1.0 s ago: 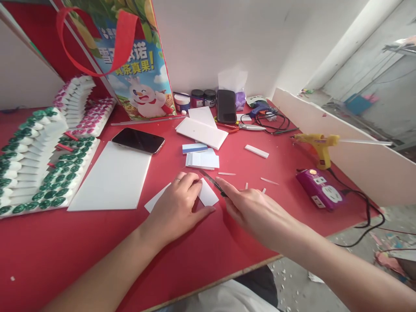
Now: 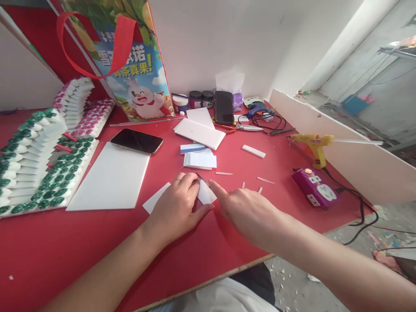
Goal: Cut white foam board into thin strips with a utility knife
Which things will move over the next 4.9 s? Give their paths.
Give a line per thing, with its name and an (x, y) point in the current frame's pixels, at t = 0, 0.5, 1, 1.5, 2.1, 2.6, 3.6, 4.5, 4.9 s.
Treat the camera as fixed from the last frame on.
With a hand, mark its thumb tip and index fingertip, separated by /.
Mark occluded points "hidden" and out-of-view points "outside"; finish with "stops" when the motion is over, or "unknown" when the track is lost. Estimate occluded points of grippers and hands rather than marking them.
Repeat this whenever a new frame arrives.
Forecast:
green and black utility knife: (213, 191) (213, 192) (215, 193) (219, 195) (230, 209) (237, 209) (211, 163) (216, 157) (208, 160)
small white foam board rectangle: (205, 193) (206, 195) (207, 195) (208, 195) (204, 193) (197, 188) (184, 164) (192, 154) (187, 156)
small white foam board rectangle: (155, 199) (155, 199) (155, 199) (155, 199) (155, 199) (155, 199) (165, 199) (181, 158) (182, 158)
left hand: (213, 202)/(203, 190) (213, 203)/(204, 191) (215, 204)/(205, 191) (216, 204)/(206, 188) (210, 201)/(205, 188) (199, 202)/(202, 169) (178, 166)/(184, 160) (184, 153)/(177, 155) (190, 160)/(187, 156)
right hand: (239, 210)/(213, 181) (241, 213)/(217, 184) (243, 215)/(219, 187) (262, 230)/(224, 195) (264, 238)/(233, 203) (245, 216)/(234, 199) (191, 162)/(200, 164) (198, 157)/(205, 161) (189, 166)/(199, 167)

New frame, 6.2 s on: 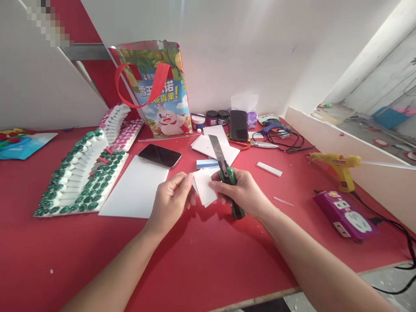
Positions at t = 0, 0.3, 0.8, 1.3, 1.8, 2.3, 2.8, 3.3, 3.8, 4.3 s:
green and black utility knife: (228, 178) (241, 171) (237, 176) (242, 171) (234, 176) (230, 179) stops
small white foam board rectangle: (208, 185) (219, 174) (218, 175) (224, 168) (213, 184) (210, 183) (208, 184) (206, 186) (205, 186) (208, 190)
small white foam board rectangle: (202, 190) (200, 189) (202, 185) (198, 179) (204, 191) (202, 187) (201, 186) hidden hidden hidden
left hand: (195, 177)/(195, 195) (192, 175)/(191, 195) (193, 176)/(194, 179) (195, 185)/(197, 173) (201, 180)/(193, 173) (200, 178)/(205, 169) (202, 180)/(205, 165) (204, 183)/(205, 168) (204, 182)/(207, 169) (198, 185)/(207, 182)
right hand: (207, 182)/(216, 184) (223, 168)/(232, 172) (220, 175)/(227, 172) (227, 168)/(232, 166) (215, 181)/(220, 179) (212, 181)/(221, 182) (207, 183)/(217, 181) (206, 186)/(219, 185) (206, 187)/(217, 185) (213, 192)/(220, 191)

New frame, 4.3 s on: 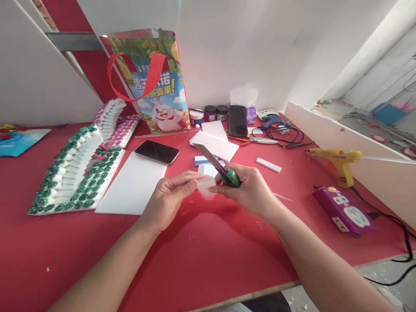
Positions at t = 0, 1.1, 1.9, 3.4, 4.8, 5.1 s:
green and black utility knife: (226, 174) (233, 176) (232, 182) (245, 208) (248, 225) (271, 210)
small white foam board rectangle: (206, 186) (204, 190) (211, 195) (205, 192) stops
left hand: (196, 181)/(206, 178) (198, 182)/(198, 178) (204, 202)/(209, 202) (204, 196)/(210, 194) (204, 195)/(208, 196) (203, 194)/(206, 180)
right hand: (212, 188)/(219, 187) (213, 177)/(221, 189) (217, 192)/(229, 195) (238, 205)/(221, 188) (256, 232)/(229, 200) (266, 206)/(254, 192)

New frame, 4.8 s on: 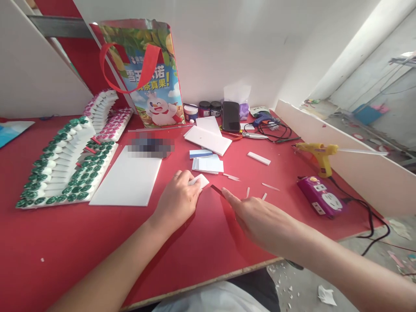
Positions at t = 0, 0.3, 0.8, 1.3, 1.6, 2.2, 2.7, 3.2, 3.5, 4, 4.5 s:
green and black utility knife: (239, 211) (260, 196) (258, 202) (258, 202) (258, 202) (258, 202) (244, 182) (234, 197) (229, 196) (225, 196) (223, 197)
small white foam board rectangle: (199, 182) (198, 181) (199, 171) (206, 171) (208, 176) (208, 177) (200, 188) stops
left hand: (198, 186)/(202, 187) (198, 185)/(200, 171) (196, 181)/(200, 164) (199, 185)/(203, 162) (198, 184)/(212, 170) (199, 187)/(212, 173) (197, 191)/(205, 184) (202, 190)/(204, 179) (202, 190)/(204, 179) (203, 190)/(204, 180) (203, 190)/(203, 183)
right hand: (246, 216)/(223, 190) (255, 193)/(245, 181) (212, 160)/(222, 175) (216, 176)/(218, 174) (210, 172)/(213, 178) (208, 173)/(216, 180) (247, 194)/(247, 179) (240, 210)/(229, 189) (235, 212)/(226, 187) (239, 218)/(223, 187) (253, 228)/(223, 189)

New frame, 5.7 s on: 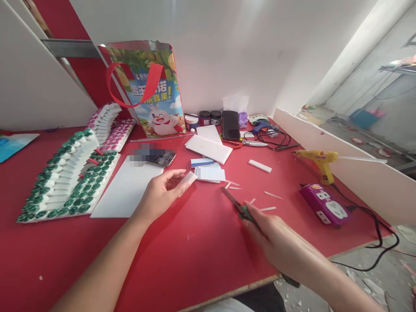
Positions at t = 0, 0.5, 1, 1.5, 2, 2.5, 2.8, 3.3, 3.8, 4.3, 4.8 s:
green and black utility knife: (247, 214) (238, 174) (225, 166) (234, 161) (225, 166) (226, 168) (224, 169) (225, 169) (227, 168) (224, 168) (221, 172)
small white foam board rectangle: (186, 181) (175, 176) stops
small white foam board rectangle: hidden (191, 189) (192, 189) (189, 188) (193, 200) (194, 189) (198, 192) (199, 190) (198, 191) (199, 191) (194, 199)
small white foam board rectangle: (211, 173) (211, 173) (208, 175) (218, 171) (205, 188) (205, 191) (201, 191) (202, 191) (208, 191) (204, 190) (203, 195)
left hand: (191, 182)/(186, 173) (178, 177)/(178, 170) (197, 192)/(196, 182) (186, 174)/(200, 177) (198, 189)/(207, 178) (195, 178)/(205, 169) (197, 180)/(205, 168) (198, 181)/(206, 168) (198, 181)/(208, 172) (198, 179)/(211, 173) (202, 183)/(214, 183)
right hand: (248, 221)/(241, 209) (229, 181)/(237, 182) (220, 180)/(228, 172) (227, 173)/(230, 169) (219, 180)/(214, 172) (208, 180)/(215, 179) (208, 182)/(214, 181) (209, 181)/(213, 173) (212, 178)/(216, 177) (209, 177)/(215, 177) (208, 182)/(211, 181)

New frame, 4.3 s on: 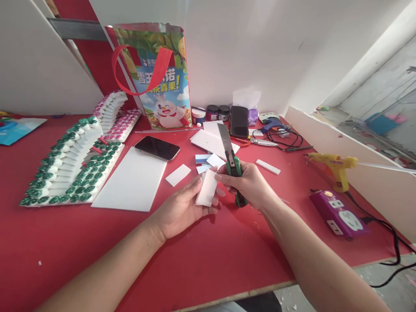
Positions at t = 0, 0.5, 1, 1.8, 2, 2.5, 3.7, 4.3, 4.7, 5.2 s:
green and black utility knife: (233, 167) (230, 172) (232, 177) (240, 168) (241, 180) (240, 201) (235, 201) (235, 203) (238, 205) (252, 219)
small white foam board rectangle: (203, 189) (198, 197) (185, 180) (183, 186) stops
small white foam board rectangle: (208, 188) (207, 194) (211, 200) (216, 199) (215, 193) (216, 196) stops
left hand: (203, 176)/(217, 171) (206, 181)/(220, 182) (197, 179)/(194, 186) (210, 203)/(219, 201) (214, 202)/(215, 195) (213, 203)/(216, 200) (213, 202)/(216, 201) (218, 201)/(217, 197) (217, 201)/(215, 197) (216, 203)/(218, 197)
right hand: (215, 175)/(221, 176) (213, 181)/(216, 179) (221, 188)/(225, 189) (229, 167)/(235, 171) (239, 183)/(238, 189) (246, 211)/(243, 211) (252, 219)/(244, 215) (261, 229)/(233, 195) (265, 226)/(239, 195) (286, 246)/(253, 210)

